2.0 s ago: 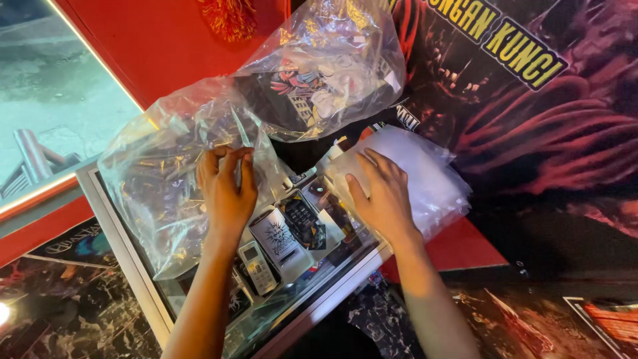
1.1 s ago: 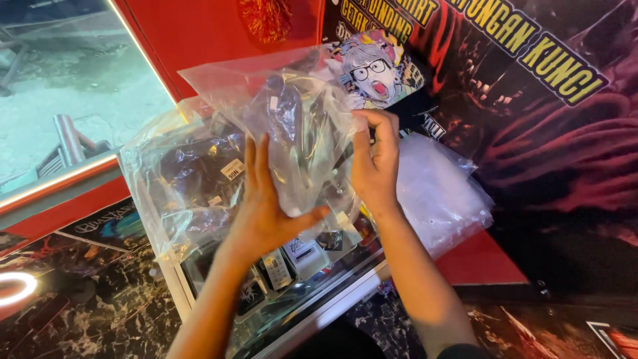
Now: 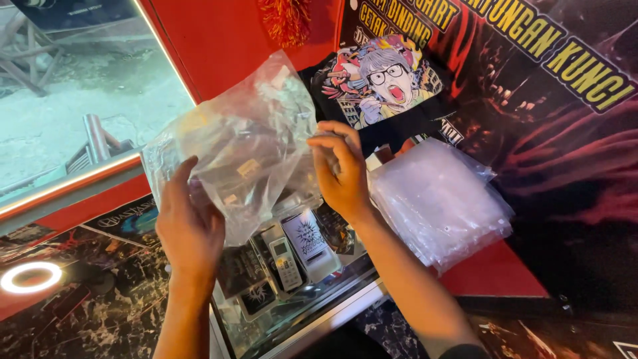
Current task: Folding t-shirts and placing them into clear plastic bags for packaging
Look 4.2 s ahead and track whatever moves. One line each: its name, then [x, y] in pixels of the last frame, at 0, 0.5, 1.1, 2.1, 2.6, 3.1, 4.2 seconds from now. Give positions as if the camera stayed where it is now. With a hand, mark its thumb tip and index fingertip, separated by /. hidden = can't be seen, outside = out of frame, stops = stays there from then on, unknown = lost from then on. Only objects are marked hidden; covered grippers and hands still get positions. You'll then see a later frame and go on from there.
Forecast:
clear plastic bag with white sticker: [244, 145] [236, 148] [227, 145] stops
black t-shirt with colorful cartoon print: [381, 88] [381, 88] [381, 88] [381, 88] [377, 71] [383, 67] [388, 75]
left hand: [199, 192]/[194, 162] [251, 232]/[224, 188] [322, 175]/[315, 156] [319, 175]/[310, 158] [370, 136]/[361, 94] [332, 79]/[323, 53] [345, 82]/[341, 57]
right hand: [317, 149]/[309, 142] [334, 147]/[327, 133] [345, 133]/[338, 96] [383, 74]/[382, 57] [412, 55]/[430, 27] [401, 68]/[400, 47] [401, 62]/[399, 41]

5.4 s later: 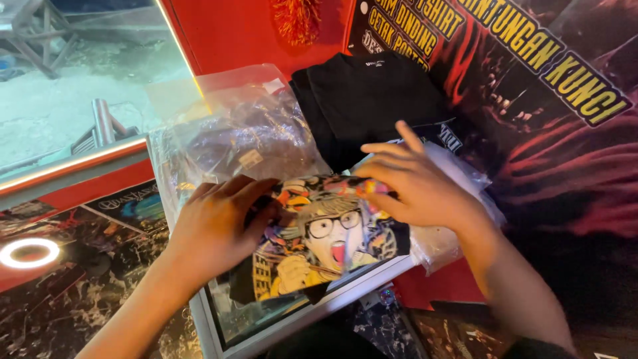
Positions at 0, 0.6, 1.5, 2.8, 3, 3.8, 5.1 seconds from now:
black t-shirt with colorful cartoon print: [319, 237] [295, 229] [308, 241] [291, 221] [289, 211] stops
left hand: [275, 207]/[277, 183] [271, 228]/[255, 189] [280, 291]/[292, 259] [267, 189]/[261, 160] [284, 238]/[284, 215] [264, 278]/[279, 251] [271, 309]/[285, 261]
right hand: [368, 193]/[359, 179] [310, 229]/[299, 193] [370, 240]/[342, 226] [295, 161]/[286, 139] [324, 184]/[319, 173] [368, 230]/[343, 218] [354, 254]/[332, 227]

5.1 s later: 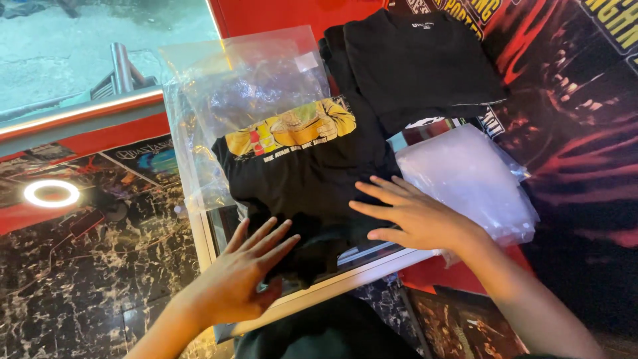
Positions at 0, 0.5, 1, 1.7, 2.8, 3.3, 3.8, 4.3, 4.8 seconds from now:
black t-shirt with colorful cartoon print: [304, 184] [304, 184] [309, 187] [308, 182] [316, 172] [313, 171] [307, 150] [304, 139] [300, 142]
left hand: [281, 283]/[300, 236] [307, 261]/[307, 230] [292, 220]/[304, 200] [292, 222]/[299, 206] [247, 84]/[253, 70] [253, 81]/[265, 63] [222, 32]/[234, 8] [210, 1]/outside [210, 17]/outside
right hand: [373, 237]/[352, 206] [368, 241]/[351, 208] [371, 200]/[355, 190] [364, 197]/[345, 187] [308, 77]/[306, 65] [323, 67]/[315, 55] [307, 10]/[302, 2] outside outside

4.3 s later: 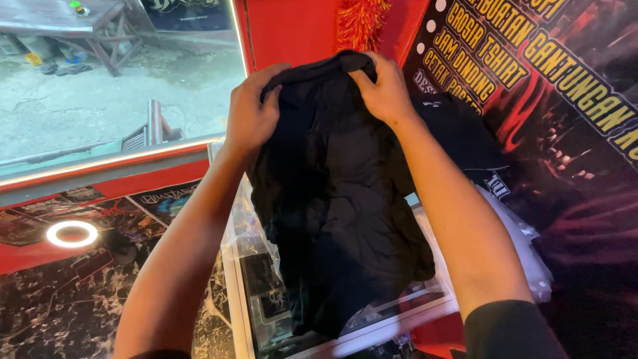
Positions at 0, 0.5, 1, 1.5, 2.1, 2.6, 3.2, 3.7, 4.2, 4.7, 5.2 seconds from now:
black t-shirt with colorful cartoon print: [337, 194] [336, 198] [340, 230] [344, 236] [344, 236] [343, 238] [344, 242] [348, 244] [353, 242] [352, 242] [371, 230]
left hand: [277, 90]/[289, 65] [279, 103]/[292, 79] [338, 312]/[358, 286] [325, 294]/[329, 274] [279, 198]/[270, 198] [266, 204]/[269, 192] [259, 222]/[274, 223] [266, 232]/[276, 209] [286, 218]/[298, 190] [277, 209]/[291, 190] [302, 166]/[321, 164]
right hand: [350, 68]/[350, 67] [354, 73]/[356, 77] [432, 274]/[396, 258] [407, 268]/[398, 244] [325, 262]/[328, 220] [304, 337]/[300, 284] [336, 348]/[317, 305] [332, 352]/[325, 290] [329, 334]/[332, 280] [332, 328]/[320, 286] [394, 268]/[393, 256]

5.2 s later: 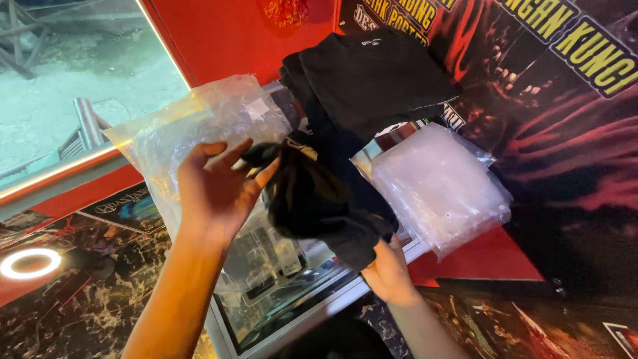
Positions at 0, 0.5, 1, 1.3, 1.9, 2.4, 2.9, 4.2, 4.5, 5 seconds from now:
clear plastic bag with white sticker: [199, 130] [199, 130] [199, 130] [199, 130] [199, 130] [199, 130] [215, 174] [240, 165] [232, 170] [232, 169]
black t-shirt with colorful cartoon print: [324, 199] [333, 202] [338, 203] [338, 199] [337, 186] [346, 186] [348, 180] [399, 176] [396, 179] [391, 182]
left hand: [224, 148]/[253, 140] [283, 145]/[290, 122] [284, 140]/[272, 114] [285, 160]/[273, 150] [274, 143]/[268, 138] [261, 118]/[267, 109] [310, 275]/[304, 240] [272, 210]/[283, 211] [289, 237]/[284, 235] [273, 233]/[274, 218]
right hand: [357, 231]/[354, 219] [385, 236]/[393, 214] [383, 233]/[410, 212] [386, 236]/[424, 213] [283, 219]/[294, 178] [305, 179]/[317, 150] [332, 178]/[333, 153] [392, 184]/[429, 152] [392, 188]/[429, 156] [384, 194]/[419, 162]

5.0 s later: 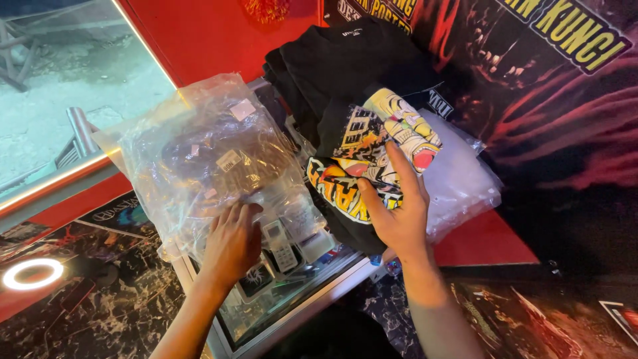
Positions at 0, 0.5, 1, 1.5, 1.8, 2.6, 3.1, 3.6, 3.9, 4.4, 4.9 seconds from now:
clear plastic bag with white sticker: [209, 165] [211, 163] [202, 155] [217, 143] [215, 138] [252, 115] [262, 110] [326, 107] [324, 116] [333, 118] [359, 135]
black t-shirt with colorful cartoon print: [369, 170] [358, 173] [325, 216] [309, 245] [308, 259] [306, 211] [297, 192] [315, 195] [317, 204] [327, 195] [346, 176]
left hand: [259, 228]/[260, 213] [251, 220]/[258, 209] [266, 208]/[268, 189] [249, 192]/[270, 171] [283, 206]/[299, 188] [300, 216]/[295, 221] [360, 221]/[347, 228] [228, 204]/[209, 145] [266, 219]/[264, 195] [285, 221]/[283, 207] [321, 271]/[338, 269]
right hand: [361, 182]/[392, 147] [351, 186]/[371, 156] [342, 248]/[348, 210] [299, 236]/[279, 200] [292, 236]/[305, 222] [301, 198]/[308, 148] [312, 186]/[319, 152] [334, 182]/[390, 124] [342, 176]/[389, 119] [357, 169]/[390, 128] [367, 157]/[415, 133]

